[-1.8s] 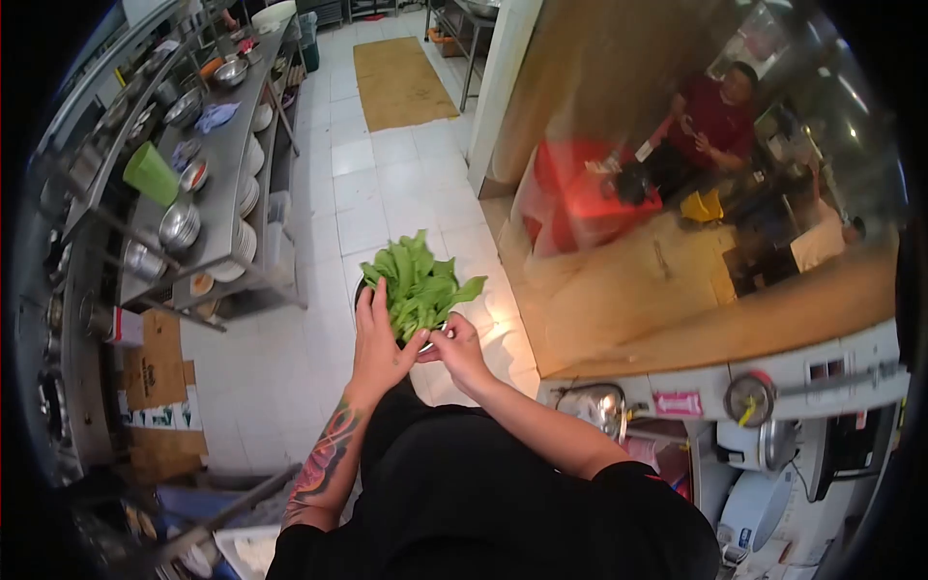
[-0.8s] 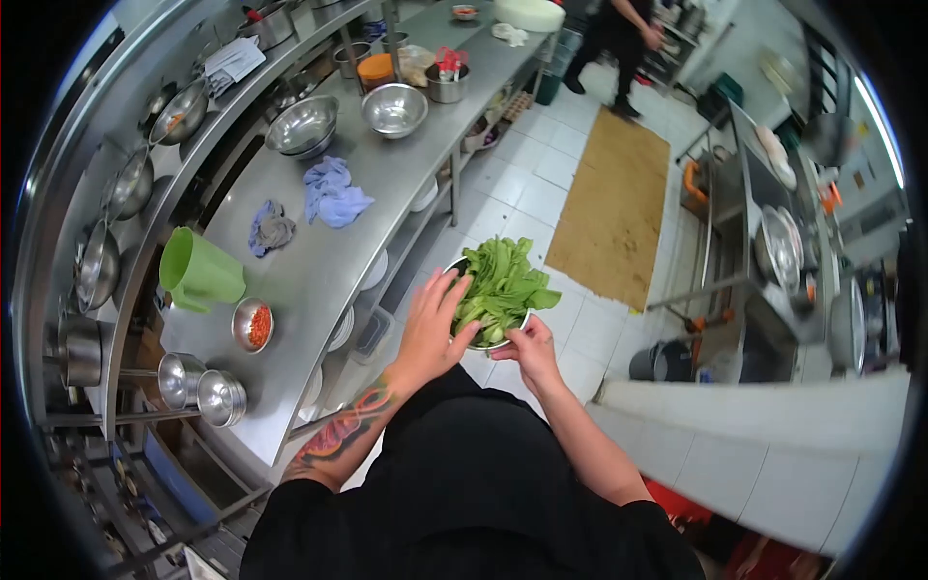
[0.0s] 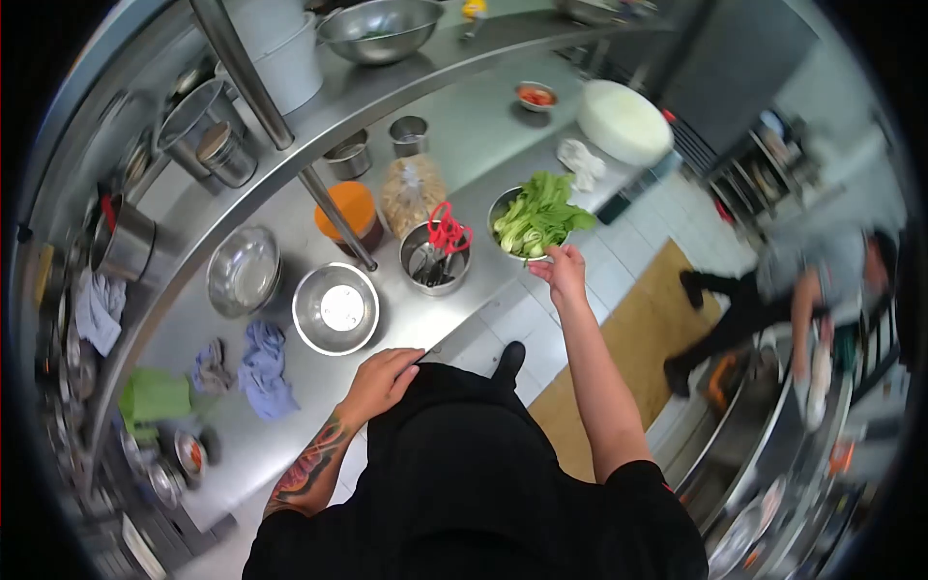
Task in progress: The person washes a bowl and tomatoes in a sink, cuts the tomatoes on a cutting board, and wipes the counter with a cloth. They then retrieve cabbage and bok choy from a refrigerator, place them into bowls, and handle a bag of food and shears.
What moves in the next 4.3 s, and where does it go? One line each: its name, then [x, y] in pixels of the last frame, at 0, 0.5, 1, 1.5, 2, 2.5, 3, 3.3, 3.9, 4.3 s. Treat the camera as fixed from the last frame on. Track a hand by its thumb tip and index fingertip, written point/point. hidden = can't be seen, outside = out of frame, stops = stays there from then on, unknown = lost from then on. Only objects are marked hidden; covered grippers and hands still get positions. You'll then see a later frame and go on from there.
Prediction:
steel bowl of bok choy: [531, 220] [469, 141] stops
steel cup: [409, 136] [409, 136] [409, 136] [434, 120] [549, 156] [590, 175] [653, 146] [701, 116] [644, 119] [648, 121]
left hand: [415, 367]/[420, 349] [475, 389]/[472, 382] [411, 139]/[411, 127] [414, 134]/[417, 126] [520, 182]/[534, 172] [562, 196]/[569, 187] [638, 154]/[640, 151] [686, 117]/[685, 94] [673, 143]/[665, 131] [671, 155]/[664, 144]
right hand: [547, 243]/[553, 246] [489, 216]/[489, 220] [547, 266]/[550, 267] [611, 305]/[611, 309] [561, 162]/[570, 130] [614, 196]/[615, 155] [667, 158]/[671, 152] [711, 100]/[708, 103] [651, 114]/[653, 116] [653, 117]/[653, 121]

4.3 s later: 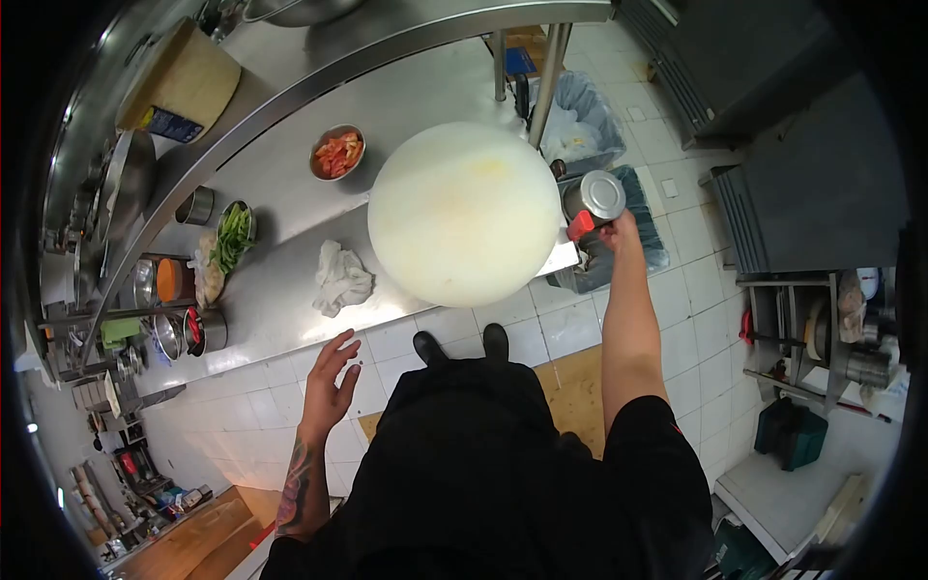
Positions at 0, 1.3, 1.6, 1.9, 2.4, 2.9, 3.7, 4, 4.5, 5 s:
steel cup: [594, 197] outside hidden hidden hidden hidden hidden hidden hidden hidden
clear plastic bag of food: [210, 271] [210, 271] [210, 271] [210, 271] [210, 271] [208, 261] [156, 392] [160, 376] [169, 345] [165, 346]
white cloth: [342, 277] [342, 277] [342, 277] [342, 277] [342, 277] [342, 277] [342, 277] [342, 277] [335, 267] [264, 323]
left hand: [357, 364]/[359, 339] [327, 328]/[333, 310] [315, 369]/[319, 352] [278, 393]/[278, 378] [195, 324]/[197, 314] [202, 250]/[201, 242] [142, 386]/[142, 379] [153, 370]/[152, 367] [159, 340]/[157, 335] [185, 347]/[192, 343]
right hand: [608, 193]/[603, 201] outside outside [486, 554]/[493, 550] [446, 497]/[453, 490] [369, 447]/[381, 438] [317, 342]/[324, 330] [312, 372]/[317, 361] [302, 298]/[308, 286] [246, 333]/[234, 314]

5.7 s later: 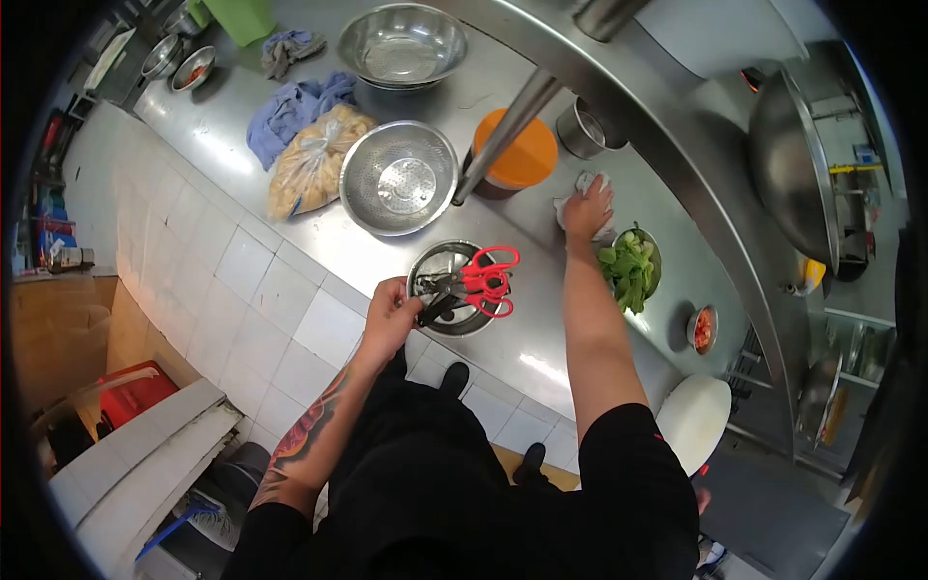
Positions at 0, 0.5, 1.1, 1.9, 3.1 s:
white cloth: [583, 206] [490, 245] [553, 338] [420, 295] [271, 201]
steel pot holding red shears: [457, 287] [409, 327] [464, 313] [518, 262] [518, 262]
blue cloth: [293, 115] [293, 115] [293, 115] [293, 115] [289, 95]
left hand: [420, 298]/[412, 298] [369, 342]/[369, 335] [419, 317]/[416, 313] [338, 242]/[335, 220] [266, 102]/[274, 95]
right hand: [577, 193]/[599, 174] [477, 249]/[471, 217] [545, 348]/[561, 325] [382, 293]/[401, 261] [238, 200]/[249, 166]

